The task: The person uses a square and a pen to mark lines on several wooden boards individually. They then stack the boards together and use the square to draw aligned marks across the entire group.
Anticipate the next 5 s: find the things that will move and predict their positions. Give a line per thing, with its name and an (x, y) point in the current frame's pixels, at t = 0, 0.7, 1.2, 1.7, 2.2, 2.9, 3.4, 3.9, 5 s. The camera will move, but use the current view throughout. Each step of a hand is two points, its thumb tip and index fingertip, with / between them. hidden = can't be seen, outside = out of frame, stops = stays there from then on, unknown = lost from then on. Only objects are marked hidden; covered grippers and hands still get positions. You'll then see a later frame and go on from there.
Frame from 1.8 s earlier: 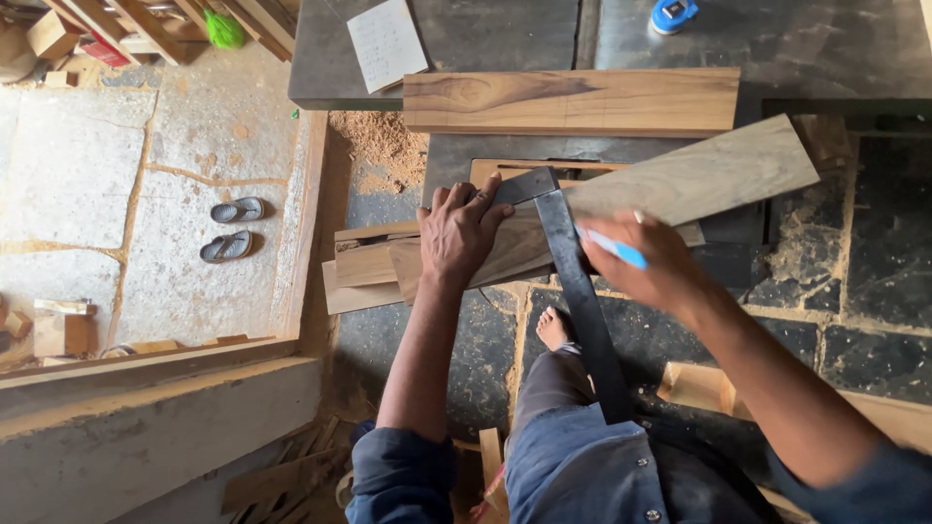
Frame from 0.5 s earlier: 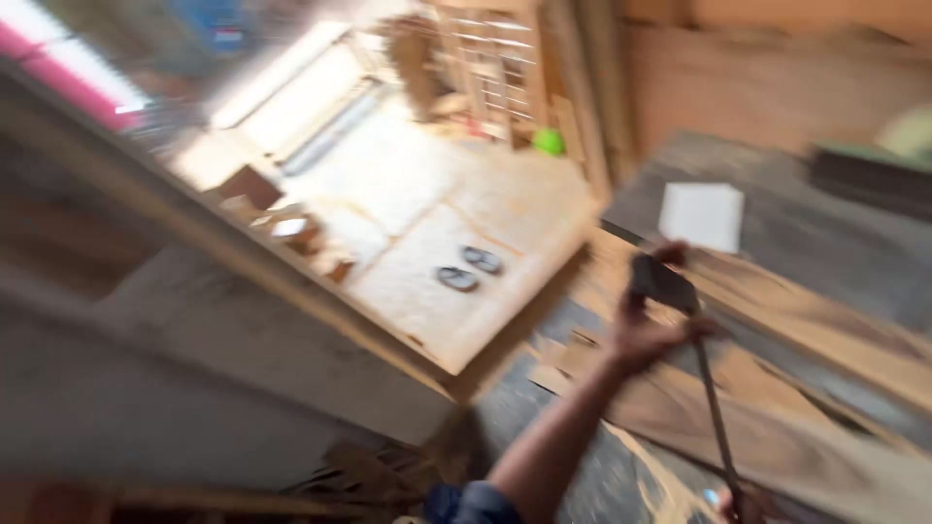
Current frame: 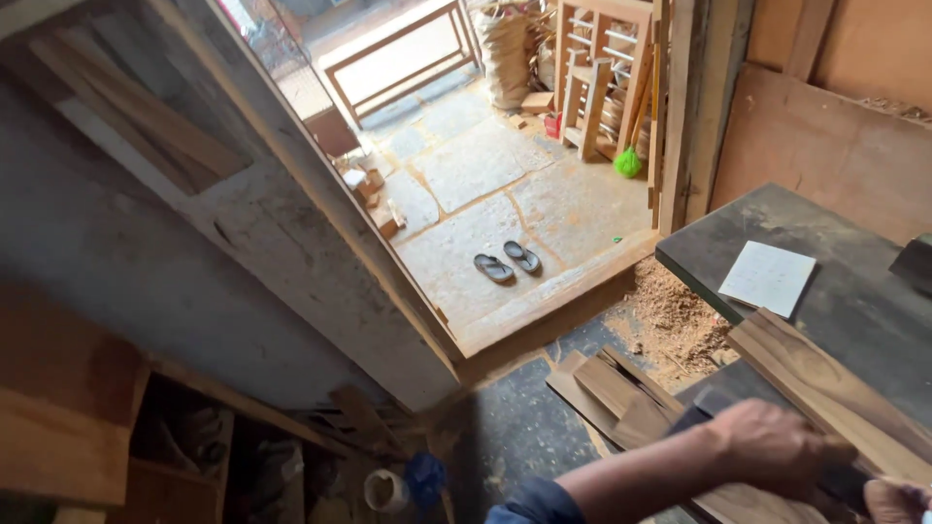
metal try square: (695, 418) (637, 436) (624, 413) (624, 413) (633, 414) (633, 415) (632, 413) (642, 417) (615, 480)
blue and white pen: (746, 484) (819, 445) (815, 434) (830, 427) (844, 429) (830, 426) (829, 423) (726, 337) (614, 393)
left hand: (840, 508)/(842, 460) (779, 452)/(750, 420) (764, 447)/(728, 396) (753, 426)/(721, 393) (753, 424)/(726, 390) (754, 428)/(723, 391) (755, 427)/(724, 390) (774, 437)/(739, 404) (759, 465)/(735, 437)
right hand: (837, 460)/(809, 464) (788, 426)/(796, 433) (787, 415)/(789, 419) (799, 413)/(809, 416) (810, 415)/(820, 421) (798, 413)/(808, 420) (799, 410)/(809, 422) (748, 344)/(747, 350) (588, 406)/(595, 403)

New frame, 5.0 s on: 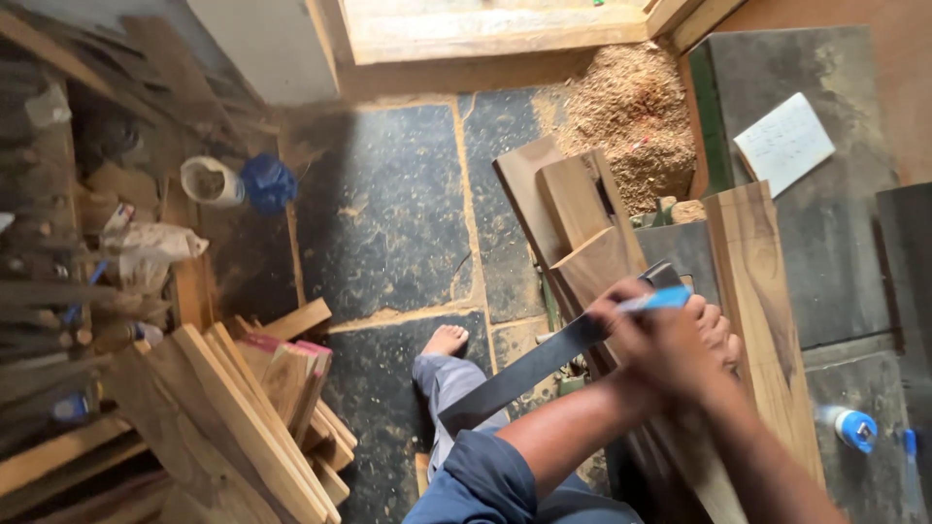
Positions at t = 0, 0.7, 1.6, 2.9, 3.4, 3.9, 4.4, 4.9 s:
metal try square: (566, 344) (612, 329) outside outside outside outside outside outside
blue and white pen: (648, 301) (883, 415) outside hidden hidden hidden outside outside
grey-brown board with swirled grain: (667, 400) (667, 400) (788, 462) (712, 429) (726, 452) (762, 405) (847, 372) (850, 375)
left hand: (725, 383)/(713, 350) (777, 416)/(758, 352) outside/(912, 504) (683, 436)/(748, 412) (685, 417)/(724, 407) (706, 405)/(788, 350) (797, 351)/(884, 334) (738, 384)/(799, 348)
right hand: (609, 304)/(614, 300) (772, 404)/(783, 363) outside outside unknown

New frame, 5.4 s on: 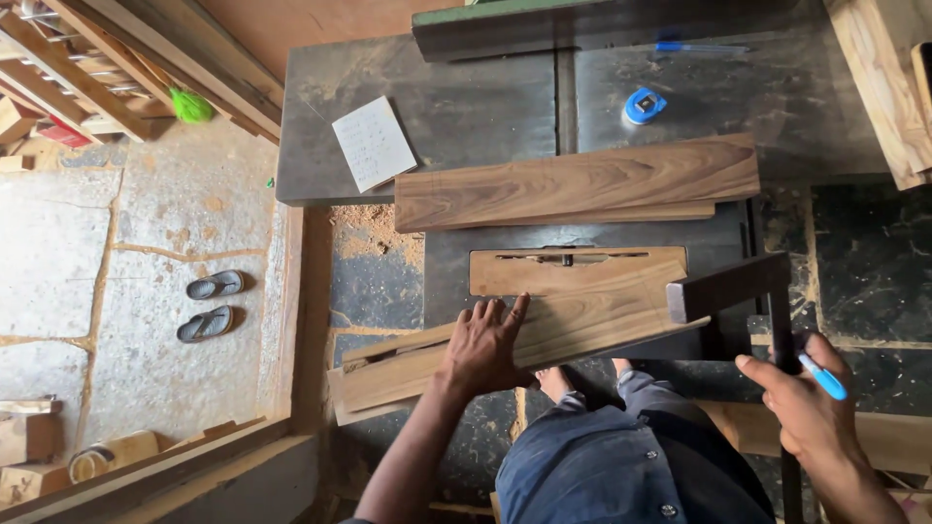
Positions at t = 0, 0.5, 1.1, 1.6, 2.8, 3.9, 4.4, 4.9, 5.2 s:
metal try square: (782, 342) (849, 361) (864, 366) (808, 325) (727, 330) (657, 334) (665, 339) stops
blue and white pen: (820, 374) (882, 412) (895, 415) (844, 363) (738, 374) (677, 433) (732, 446) (752, 431) (723, 327)
wooden board with dark crack: (524, 339) (524, 272) (553, 178) stops
pale board with knot and brown reverse: (367, 410) (367, 410) (367, 410) (522, 342) (547, 340) (544, 304) (545, 303) (544, 306) (538, 308)
left hand: (534, 386)/(519, 288) (533, 315)/(524, 219) (578, 277)/(570, 215) (487, 364)/(520, 316) (631, 336)/(611, 283) (621, 271)/(598, 238) stops
right hand: (746, 361)/(778, 357) (801, 386)/(831, 391) (814, 384)/(839, 399) (769, 349)/(800, 347) (703, 357)/(733, 356) (666, 425)/(686, 395) (717, 424)/(712, 407) (726, 411)/(713, 394) (704, 312)/(698, 294)

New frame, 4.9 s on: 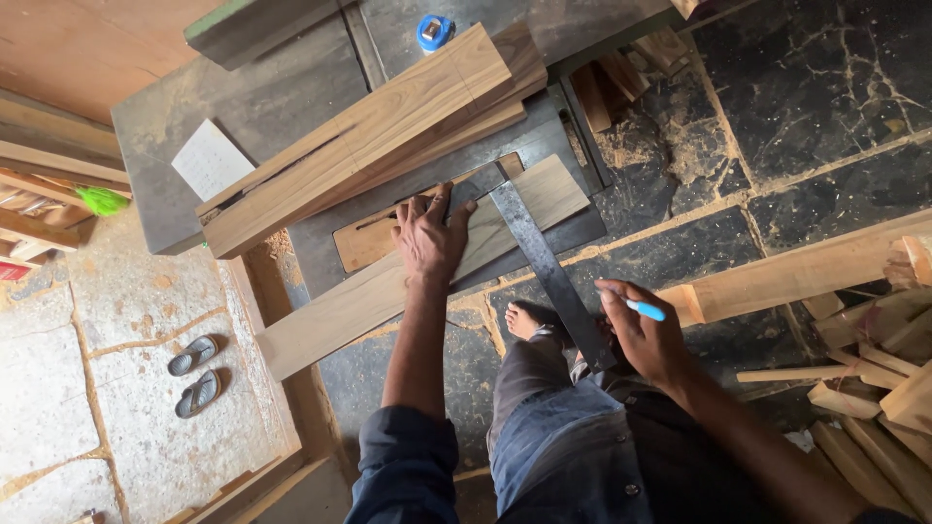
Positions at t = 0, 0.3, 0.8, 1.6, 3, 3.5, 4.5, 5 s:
metal try square: (536, 252) (539, 254) (539, 256) (531, 254) (454, 372) (447, 367) (458, 352) (501, 345)
blue and white pen: (638, 306) (575, 221) (556, 202) (601, 309) (532, 248) (519, 244) (464, 256) (402, 348)
pale board with knot and brown reverse: (428, 266) (422, 270) (423, 272) (421, 288) (406, 356) stops
left hand: (475, 204)/(444, 183) (475, 206)/(447, 185) (479, 210)/(452, 189) (451, 221)/(426, 197) (498, 297)/(475, 282) (482, 297)/(457, 289) (496, 284)/(472, 282) (527, 250)/(516, 247)
right hand: (607, 298)/(598, 286) (549, 214)/(545, 198) (543, 219)/(563, 232) (574, 300)/(567, 299) (510, 261)/(513, 253) (494, 259)/(501, 253) (443, 264)/(436, 251) (402, 373)/(413, 367)

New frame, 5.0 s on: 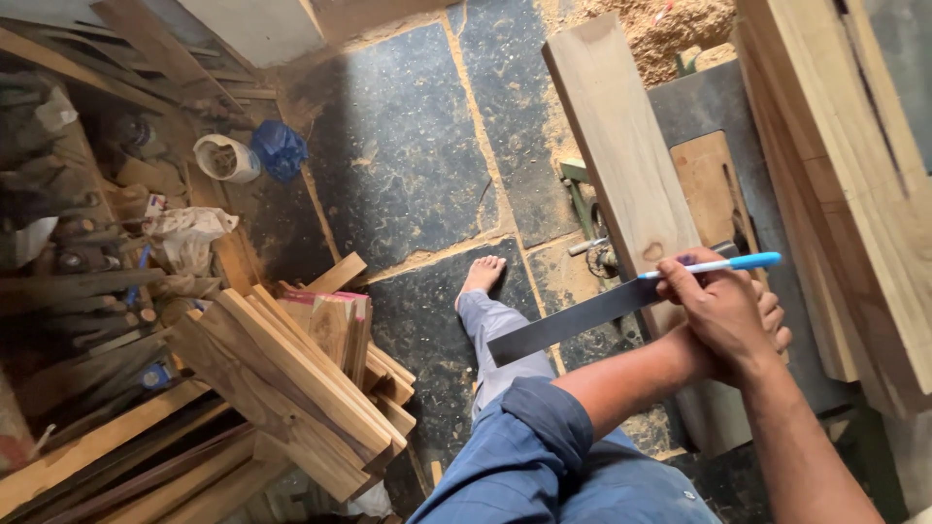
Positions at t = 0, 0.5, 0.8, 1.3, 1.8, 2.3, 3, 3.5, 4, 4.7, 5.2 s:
metal try square: (619, 301) (605, 305) (624, 288) (894, 394) (884, 446) (892, 493) outside (840, 475) (814, 408) (792, 345) (795, 347)
blue and white pen: (714, 266) (689, 280) (860, 250) (786, 456) (844, 493) outside outside (789, 512) (745, 427) (708, 403) (705, 424)
pale board with knot and brown reverse: (650, 240) (650, 240) (650, 240) (650, 240) (650, 240) (734, 292) (744, 304) (761, 310) (875, 361) stops
left hand: (783, 362)/(774, 340) (763, 351)/(756, 335) (756, 377)/(750, 332) outside (717, 367)/(833, 309) (716, 315)/(825, 286) (727, 286)/(720, 279) (737, 301)/(711, 332) (846, 350)/(912, 319) (843, 273)/(876, 236) (840, 267)/(879, 237)
right hand: (672, 262)/(668, 267) (658, 274)/(660, 275) (817, 229)/(813, 233) (791, 424)/(783, 387) (810, 452)/(819, 469) (806, 485)/(806, 502) (813, 509)/outside (780, 474)/(783, 481) (754, 400)/(758, 414) (708, 381)/(746, 393) (709, 404)/(735, 408)

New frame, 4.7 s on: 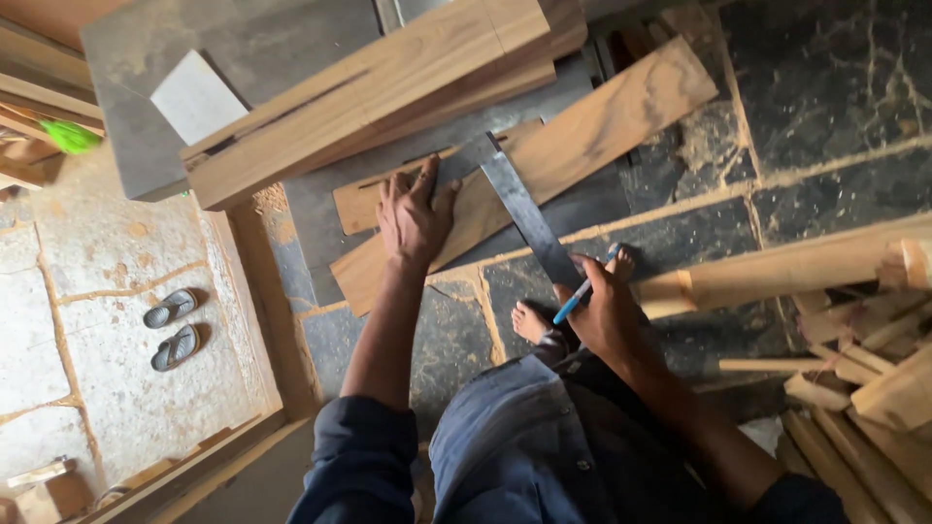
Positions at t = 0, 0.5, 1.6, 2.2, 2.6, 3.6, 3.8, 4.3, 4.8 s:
metal try square: (526, 215) (526, 215) (524, 222) (518, 224) (517, 225) (511, 229) (501, 220) (494, 221) (494, 220)
blue and white pen: (580, 293) (597, 304) (618, 254) (597, 225) (532, 173) (583, 287) (571, 308) (572, 318) (573, 315)
left hand: (455, 185)/(431, 157) (454, 183)/(432, 155) (450, 185)/(426, 158) (448, 188)/(423, 159) (445, 188)/(422, 161) (441, 192)/(417, 163) (436, 189)/(414, 162) (431, 190)/(407, 165) (430, 189)/(405, 165)
right hand: (556, 289)/(577, 253) (573, 298)/(589, 268) (597, 234)/(579, 222) (572, 208)/(558, 200) (510, 164)/(506, 150) (554, 280)/(551, 261) (547, 295)/(546, 266) (544, 303)/(543, 275) (546, 303)/(547, 280)

